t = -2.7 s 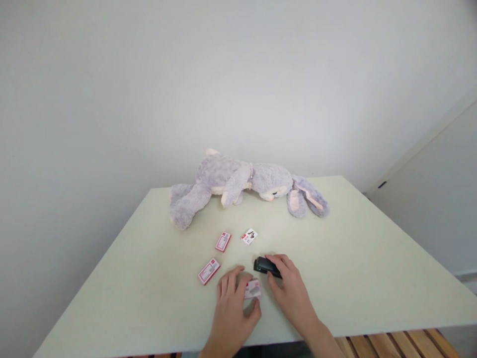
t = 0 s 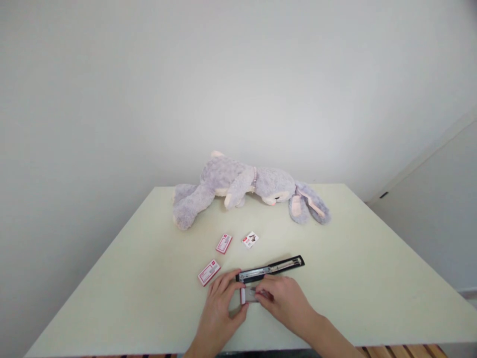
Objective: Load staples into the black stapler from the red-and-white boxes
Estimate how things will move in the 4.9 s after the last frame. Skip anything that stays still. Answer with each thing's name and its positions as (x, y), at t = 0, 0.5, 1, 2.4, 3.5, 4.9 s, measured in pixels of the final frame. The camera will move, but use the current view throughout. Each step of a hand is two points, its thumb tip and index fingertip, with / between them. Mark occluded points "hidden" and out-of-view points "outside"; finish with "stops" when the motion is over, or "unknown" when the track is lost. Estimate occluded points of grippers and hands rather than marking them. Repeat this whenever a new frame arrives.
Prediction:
black stapler: (271, 268) (271, 268) (271, 268) (273, 270) (271, 272) (260, 276)
red-and-white staple box with red logo: (251, 294) (248, 296) (263, 293) stops
left hand: (241, 304)/(247, 289) (241, 306)/(247, 290) (245, 299)/(245, 292) (248, 285)/(249, 273) (251, 285)/(250, 274) (207, 282)/(198, 258)
right hand: (262, 295)/(259, 299) (261, 292)/(258, 296) (273, 299)/(267, 290) (261, 284)/(257, 286) (284, 274)/(281, 269) (260, 281)/(259, 267)

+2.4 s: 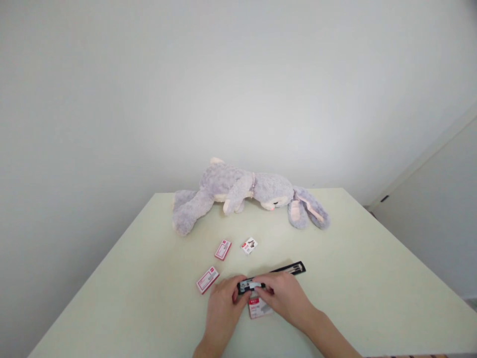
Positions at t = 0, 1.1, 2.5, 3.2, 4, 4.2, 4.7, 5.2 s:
black stapler: (271, 275) (269, 278) (259, 282) (259, 282) (261, 288) stops
red-bordered white staple box: (207, 279) (207, 279) (205, 280) (233, 316) (251, 299) (251, 298) (249, 296) hidden
red-bordered white staple box: (223, 249) (223, 249) (223, 249) (223, 249) (223, 249) (223, 249) (220, 260) (249, 297)
left hand: (246, 291)/(247, 280) (250, 292)/(249, 280) (205, 289)/(197, 264) (228, 345)/(232, 291) (257, 321)/(258, 288) (262, 326)/(257, 281) (217, 272)/(225, 251) (246, 312)/(252, 284)
right hand: (260, 290)/(255, 292) (282, 280)/(280, 275) (258, 287)/(258, 273) (258, 288)/(258, 274) (261, 294)/(259, 281) stops

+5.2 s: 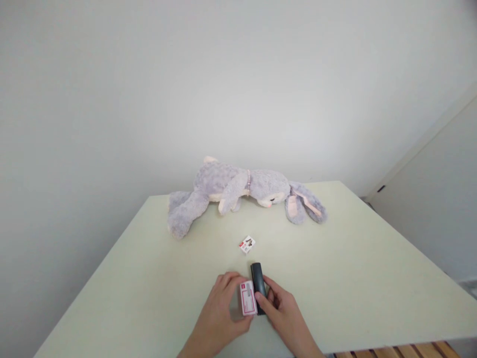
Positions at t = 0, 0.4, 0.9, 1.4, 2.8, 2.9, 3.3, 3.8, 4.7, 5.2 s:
black stapler: (258, 287) (259, 288) (260, 289) (258, 287) (327, 253) stops
red-bordered white staple box: (248, 297) (249, 300) (249, 300) (248, 298) (321, 259) stops
small white box with black picture: (247, 245) (247, 245) (243, 260) (245, 270) (308, 241) stops
left hand: (245, 313)/(250, 284) (245, 275)/(244, 260) (244, 254)/(245, 253) (241, 285)/(248, 274) (216, 314)/(217, 285) (223, 309)/(222, 280) (229, 304)/(229, 275) stops
right hand: (258, 292)/(259, 277) (266, 302)/(268, 277) (259, 324)/(262, 275) (261, 318)/(256, 271) (283, 306)/(293, 323) (276, 295)/(280, 304) (264, 299)/(256, 270) unknown

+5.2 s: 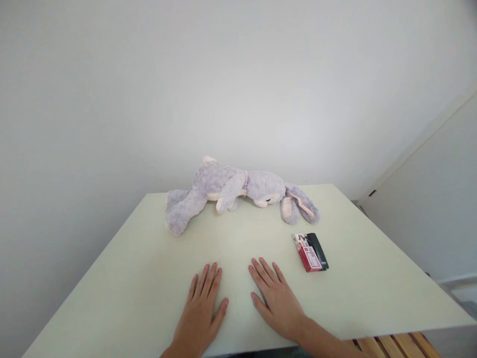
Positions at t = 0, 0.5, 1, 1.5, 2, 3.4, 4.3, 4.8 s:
black stapler: (317, 251) (317, 251) (317, 251) (318, 250) (270, 268) (257, 275) (242, 279) (260, 271)
red-bordered white staple box: (312, 258) (312, 258) (312, 258) (312, 258) (263, 276) (209, 254) stops
small white box with black picture: (300, 241) (300, 241) (300, 241) (300, 241) (259, 252) (233, 251) stops
left hand: (224, 299)/(224, 271) (224, 299)/(224, 271) (223, 299)/(224, 271) (278, 263)/(281, 257) (258, 257)/(259, 261) (206, 288)/(213, 270) (243, 318)/(247, 287) (231, 315)/(238, 296)
right hand: (256, 295)/(250, 267) (257, 296)/(250, 267) (258, 295)/(250, 267) (322, 244)/(315, 238) (271, 263)/(266, 263) (256, 278)/(258, 262) (238, 281)/(237, 276) (292, 267)/(285, 269)

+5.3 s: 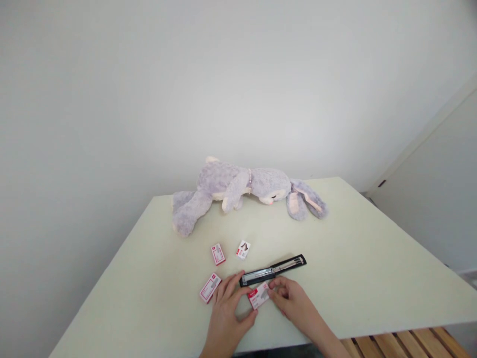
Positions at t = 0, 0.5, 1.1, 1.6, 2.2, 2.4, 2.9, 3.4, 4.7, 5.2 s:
black stapler: (273, 271) (273, 271) (273, 271) (275, 276) (274, 276) (274, 276) (274, 276) (254, 275) (260, 260) (248, 273)
red-and-white staple box with red logo: (259, 295) (263, 295) (248, 301) (250, 301) (260, 297) (265, 295) (264, 297) (262, 296) (237, 273) (214, 278)
small white box with black picture: (243, 250) (243, 250) (243, 250) (243, 250) (243, 250) (243, 250) (243, 250) (243, 250) (243, 250) (236, 259)
left hand: (248, 311)/(254, 292) (250, 308)/(252, 293) (248, 309)/(251, 292) (247, 311)/(253, 287) (248, 309)/(249, 292) (243, 304)/(243, 302) (253, 301)/(255, 288) (257, 305)/(258, 291) (239, 268)/(230, 251) (237, 275)/(237, 255)
right hand: (268, 289)/(269, 293) (271, 287)/(276, 297) (250, 282)/(248, 282) (246, 281)/(245, 281) (271, 301)/(268, 303) (286, 291)/(290, 302) (291, 287)/(293, 285) (255, 282)/(262, 277) (259, 256)/(263, 257) (244, 269)/(249, 269)

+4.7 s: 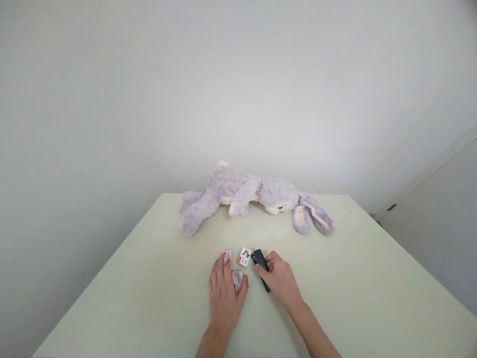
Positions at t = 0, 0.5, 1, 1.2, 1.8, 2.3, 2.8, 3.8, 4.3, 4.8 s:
black stapler: (262, 268) (249, 280) (199, 277) (193, 274) stops
red-and-white staple box with red logo: (238, 279) (215, 281) (191, 283) (183, 284) stops
red-bordered white staple box: (227, 259) (229, 259) (190, 261) (177, 261) stops
small white box with black picture: (244, 257) (239, 265) (191, 263) (186, 260) stops
left hand: (241, 275)/(233, 255) (238, 281)/(240, 261) (190, 278)/(188, 258) (177, 274)/(177, 255) (256, 292)/(256, 267) (256, 292)/(256, 267) unknown
right hand: (261, 265)/(266, 266) (246, 276)/(250, 276) (196, 275)/(203, 271) (197, 267)/(201, 268) (269, 294)/(265, 269) stops

